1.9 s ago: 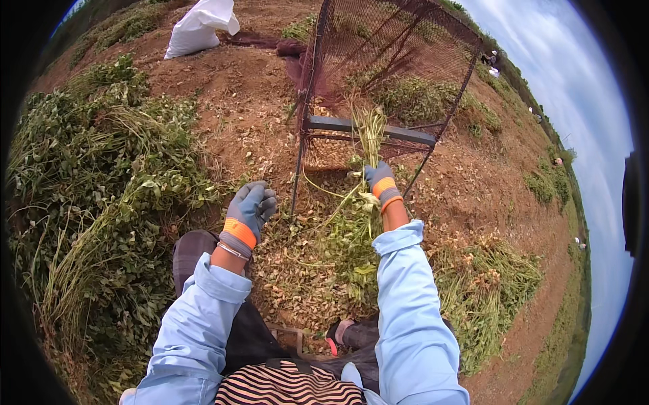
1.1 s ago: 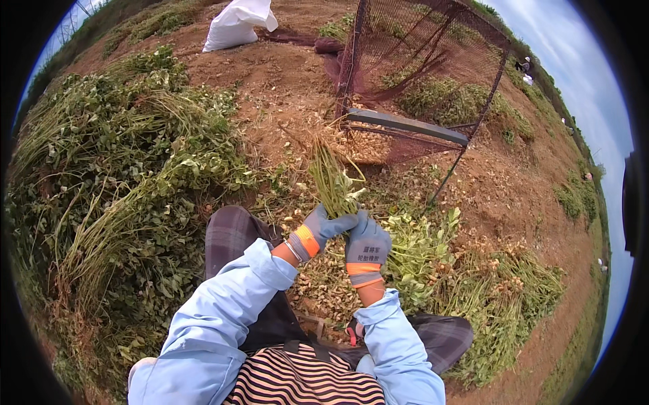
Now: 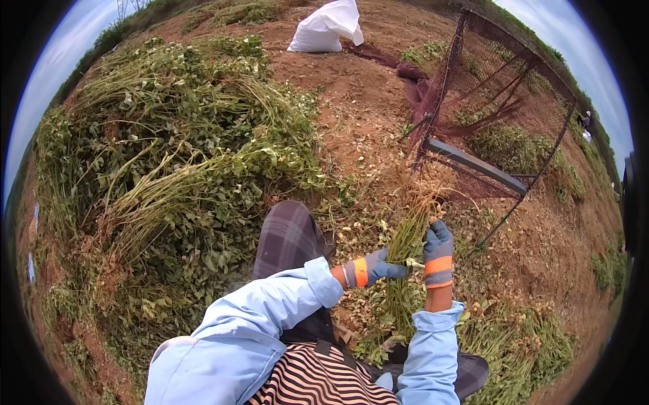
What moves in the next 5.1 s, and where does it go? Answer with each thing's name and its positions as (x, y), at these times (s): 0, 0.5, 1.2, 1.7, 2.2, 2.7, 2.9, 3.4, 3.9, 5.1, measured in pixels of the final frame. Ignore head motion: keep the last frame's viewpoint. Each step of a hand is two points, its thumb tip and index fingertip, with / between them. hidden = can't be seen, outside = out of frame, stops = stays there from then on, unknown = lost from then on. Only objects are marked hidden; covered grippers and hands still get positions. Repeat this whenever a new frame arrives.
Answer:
bunch of stripped peanut stalks: (405, 248) (239, 83) hidden hidden hidden hidden hidden hidden hidden hidden
bunch of peanut plants with pods: hidden hidden hidden (533, 348) (533, 348) (533, 348) (533, 348) (533, 348) (539, 365) (469, 251)
left hand: (402, 271)/(412, 254) (198, 40)/(192, 56) (368, 173)/(365, 162) (377, 195)/(378, 192) (404, 215)/(403, 214) (407, 224)/(406, 220) (407, 226)/(406, 223) (400, 227)/(399, 225) (409, 231)/(409, 229) (451, 247)/(455, 242)
right hand: (426, 226)/(425, 218) (460, 259)/(457, 254) (523, 149)/(523, 158) (512, 330)/(511, 329) (492, 338)/(504, 344) (487, 342)/(490, 344) (479, 355)/(484, 356) (501, 373)/(517, 379) (522, 384)/(526, 387) (469, 281)/(477, 273)

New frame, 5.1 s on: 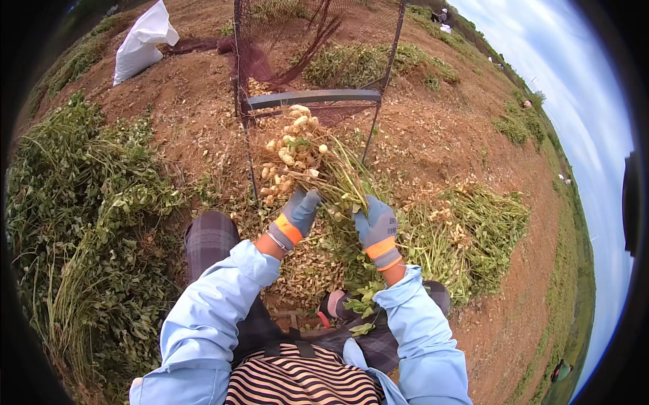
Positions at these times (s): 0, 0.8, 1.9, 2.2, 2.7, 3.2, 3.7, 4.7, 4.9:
bunch of peanut plants with pods: (337, 184) (315, 194) (294, 193) (287, 188) (290, 189) (284, 187) (277, 192) (273, 198) (272, 199)
left hand: (314, 192)/(322, 182) (298, 192)/(306, 189) (290, 199)/(287, 190) (275, 192)/(282, 185) (285, 202)/(292, 193) (286, 201)/(287, 194) (274, 189)/(275, 183) (282, 194)/(279, 186) (279, 193)/(272, 184)
right hand: (356, 212)/(361, 199) (327, 211)/(349, 181) (311, 210)/(327, 194) (288, 215)/(311, 193) (291, 212)/(312, 191) (284, 218)/(305, 193) (271, 242)/(299, 198) (269, 240)/(291, 211) (266, 243)/(291, 209)

